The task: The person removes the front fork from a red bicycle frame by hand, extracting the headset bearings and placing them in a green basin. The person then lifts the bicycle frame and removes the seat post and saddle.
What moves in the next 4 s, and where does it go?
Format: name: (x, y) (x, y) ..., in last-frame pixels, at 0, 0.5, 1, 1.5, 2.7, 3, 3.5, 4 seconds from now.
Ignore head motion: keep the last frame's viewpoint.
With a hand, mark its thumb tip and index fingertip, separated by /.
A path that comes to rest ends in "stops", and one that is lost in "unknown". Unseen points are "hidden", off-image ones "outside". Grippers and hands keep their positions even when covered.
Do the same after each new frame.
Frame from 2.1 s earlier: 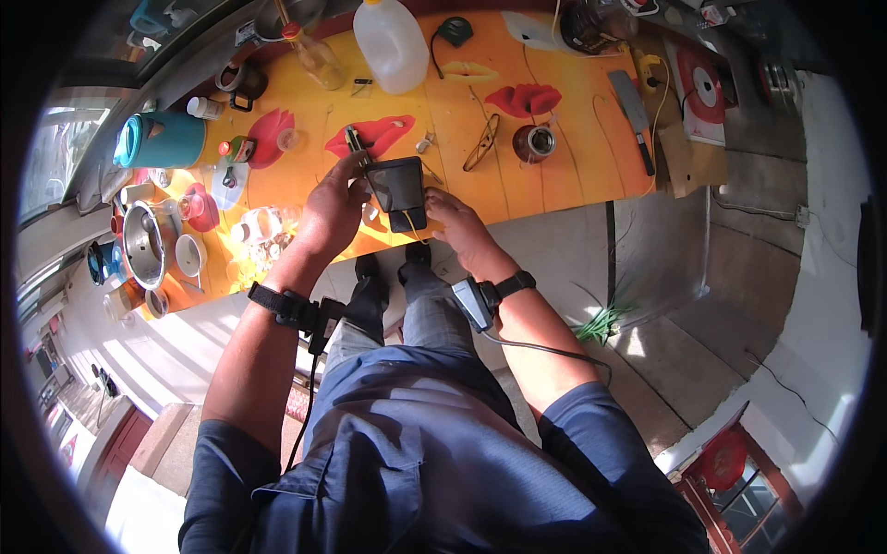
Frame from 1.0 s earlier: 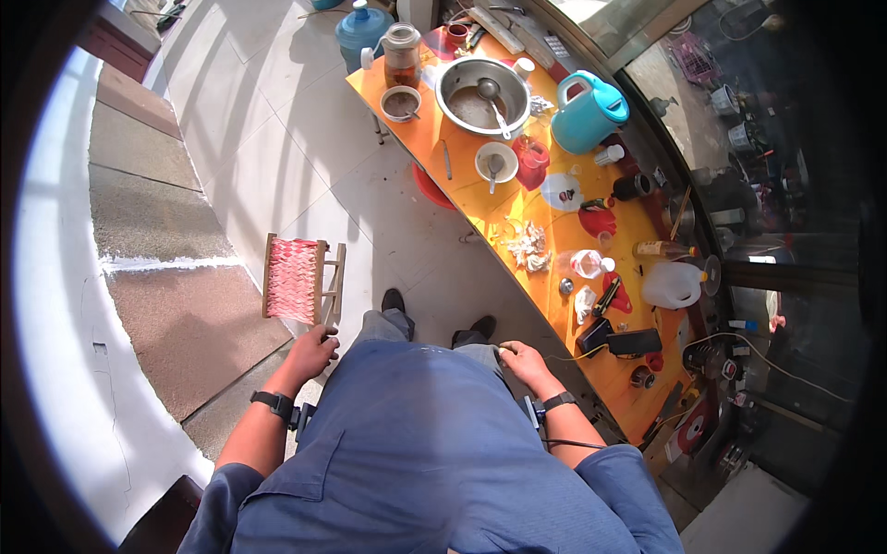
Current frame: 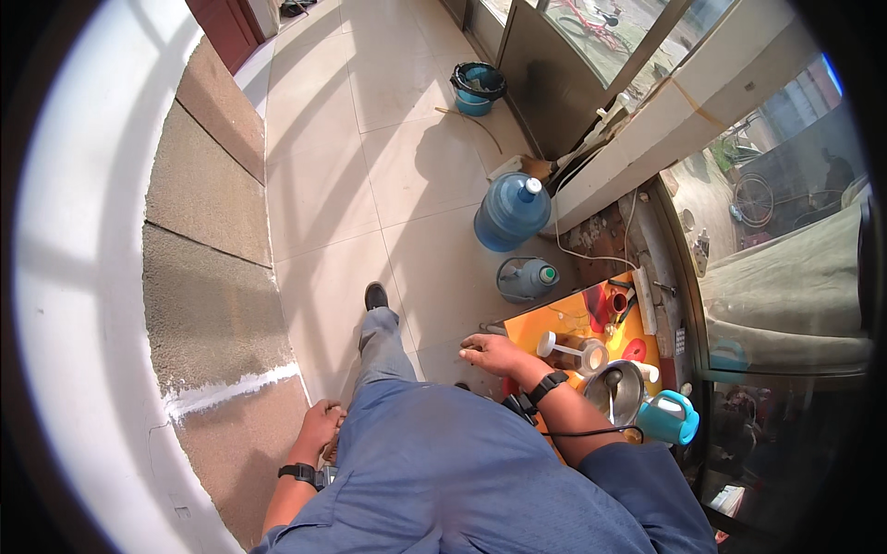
metal-framed glass door: hidden outside outside outside outside outside (627, 12) (628, 11)
left hand: (337, 408)/(340, 404) (266, 197)/(270, 201) (294, 92)/(295, 99) (345, 6)/(344, 12) outside outside outside outside
right hand: (464, 353)/(466, 345) (452, 190)/(451, 203) (443, 51)/(444, 64) outside outside outside outside (590, 21)/(596, 26)

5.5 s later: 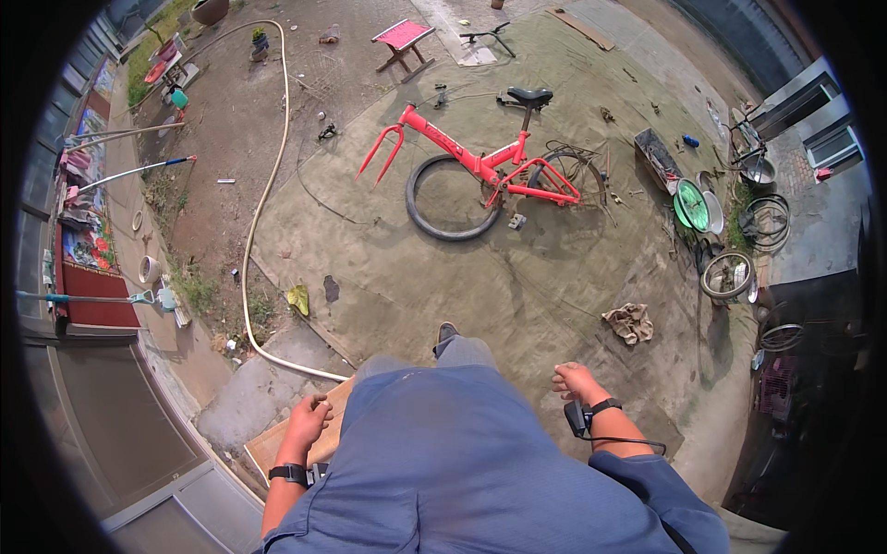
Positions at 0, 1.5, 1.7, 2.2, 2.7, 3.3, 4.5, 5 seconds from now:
folding stool with pink woven seat: (403, 42) (403, 42) (403, 42) (403, 42) (399, 51) (412, 39) (297, 111) (318, 121)
left hand: (325, 406)/(326, 400) (295, 60)/(295, 68) (329, 41)/(326, 49) (373, 38)/(368, 39) (373, 46)/(364, 49) (393, 33)/(390, 34) (272, 68)/(276, 72) (300, 108)/(302, 114)
right hand: (554, 368)/(553, 372) (405, 126)/(402, 139) (405, 134)/(403, 148) (389, 92)/(384, 103) (378, 96)/(371, 107) (377, 106)/(371, 117) (381, 138)/(377, 145) (392, 144)/(388, 152)

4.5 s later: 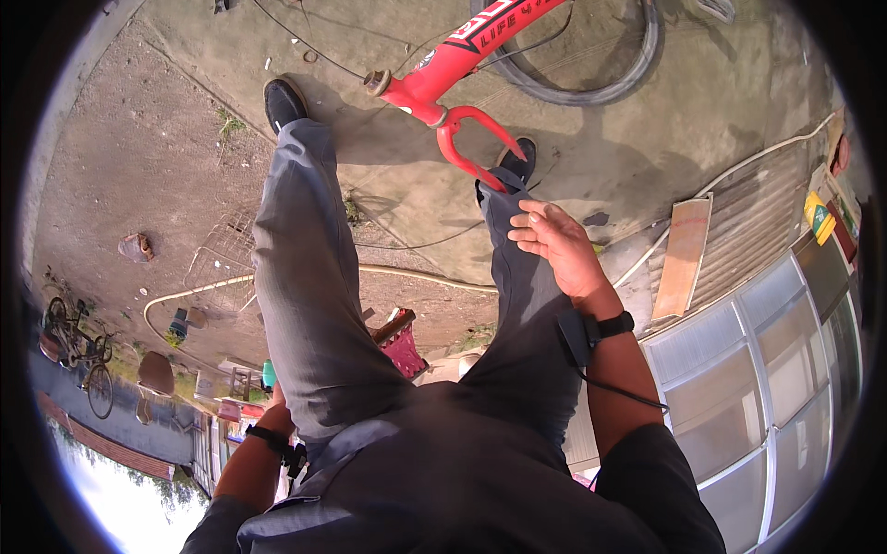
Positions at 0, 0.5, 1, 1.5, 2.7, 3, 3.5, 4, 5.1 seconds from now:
folding stool with pink woven seat: (398, 343) (425, 312) (435, 297) (424, 298) (420, 237) stops
red bicycle front fork: (474, 144) (474, 144) (474, 144) (474, 144) (474, 144) (474, 144) (479, 128) (471, 129) (465, 127)
left hand: (308, 398)/(303, 382) (366, 323)/(368, 309) (389, 312)/(391, 295) (381, 308)/(385, 288) (151, 245)/(142, 213) (257, 173)/(258, 130) (375, 98)/(369, 80) (363, 74)/(363, 54) (373, 70)/(365, 42)
right hand: (536, 215)/(523, 206) (537, 175)/(526, 170) (534, 156)/(521, 150) (534, 145)/(517, 136) (558, 240)/(555, 196) (501, 178)/(521, 138) (443, 143)/(456, 130) (463, 134)/(472, 124) (460, 137)/(467, 135)

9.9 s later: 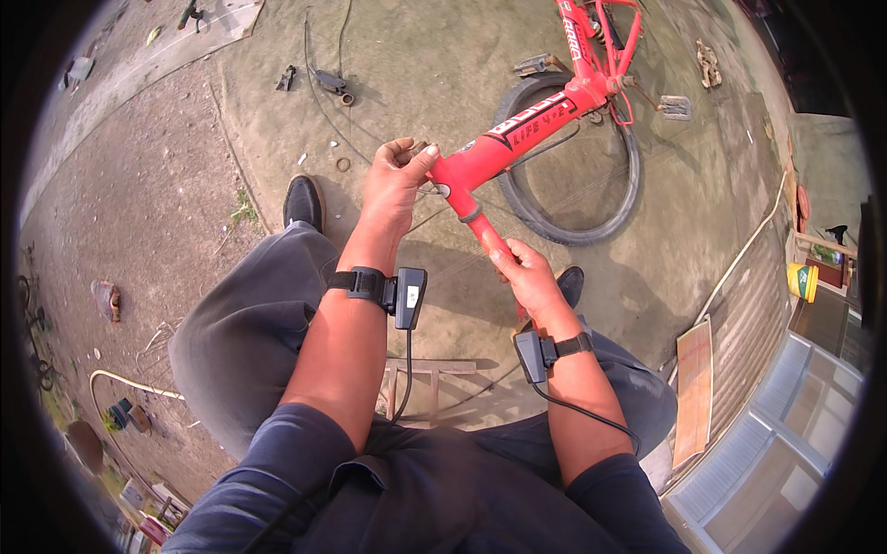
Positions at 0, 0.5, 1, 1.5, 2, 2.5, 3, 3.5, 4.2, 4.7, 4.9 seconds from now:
red bicycle front fork: (492, 241) (493, 242) (493, 244) (491, 245) (490, 243) (486, 242) (488, 244) (487, 243) (479, 239) stops
left hand: (430, 153)/(411, 139) (428, 150)/(416, 137) (429, 151)/(408, 138) (422, 152)/(407, 137) (430, 149)/(407, 139) (425, 150)/(404, 141) (427, 152)/(404, 141) (427, 150)/(405, 139) (430, 167)/(439, 149) (423, 161)/(423, 157) (428, 153)/(416, 160)
right hand: (493, 253)/(491, 257) (493, 253)/(491, 257) (491, 254)/(491, 258) (487, 254)/(487, 254) (488, 254)/(485, 253) (486, 254)/(484, 253) (486, 253)/(485, 256) (486, 254)/(485, 255) (474, 255)/(476, 245) (464, 255)/(469, 245) (468, 254)/(471, 224)

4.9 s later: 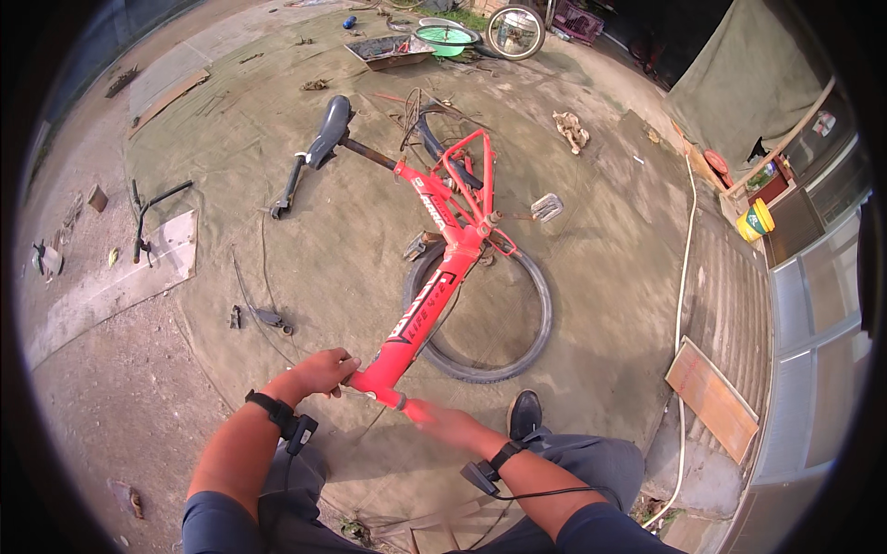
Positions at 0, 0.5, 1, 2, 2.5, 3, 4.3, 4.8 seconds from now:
right hand: (418, 427)/(413, 402) (417, 426)/(414, 407) (418, 429)/(413, 404) (418, 430)/(415, 404) (420, 429)/(417, 417) (419, 428)/(420, 424) stops

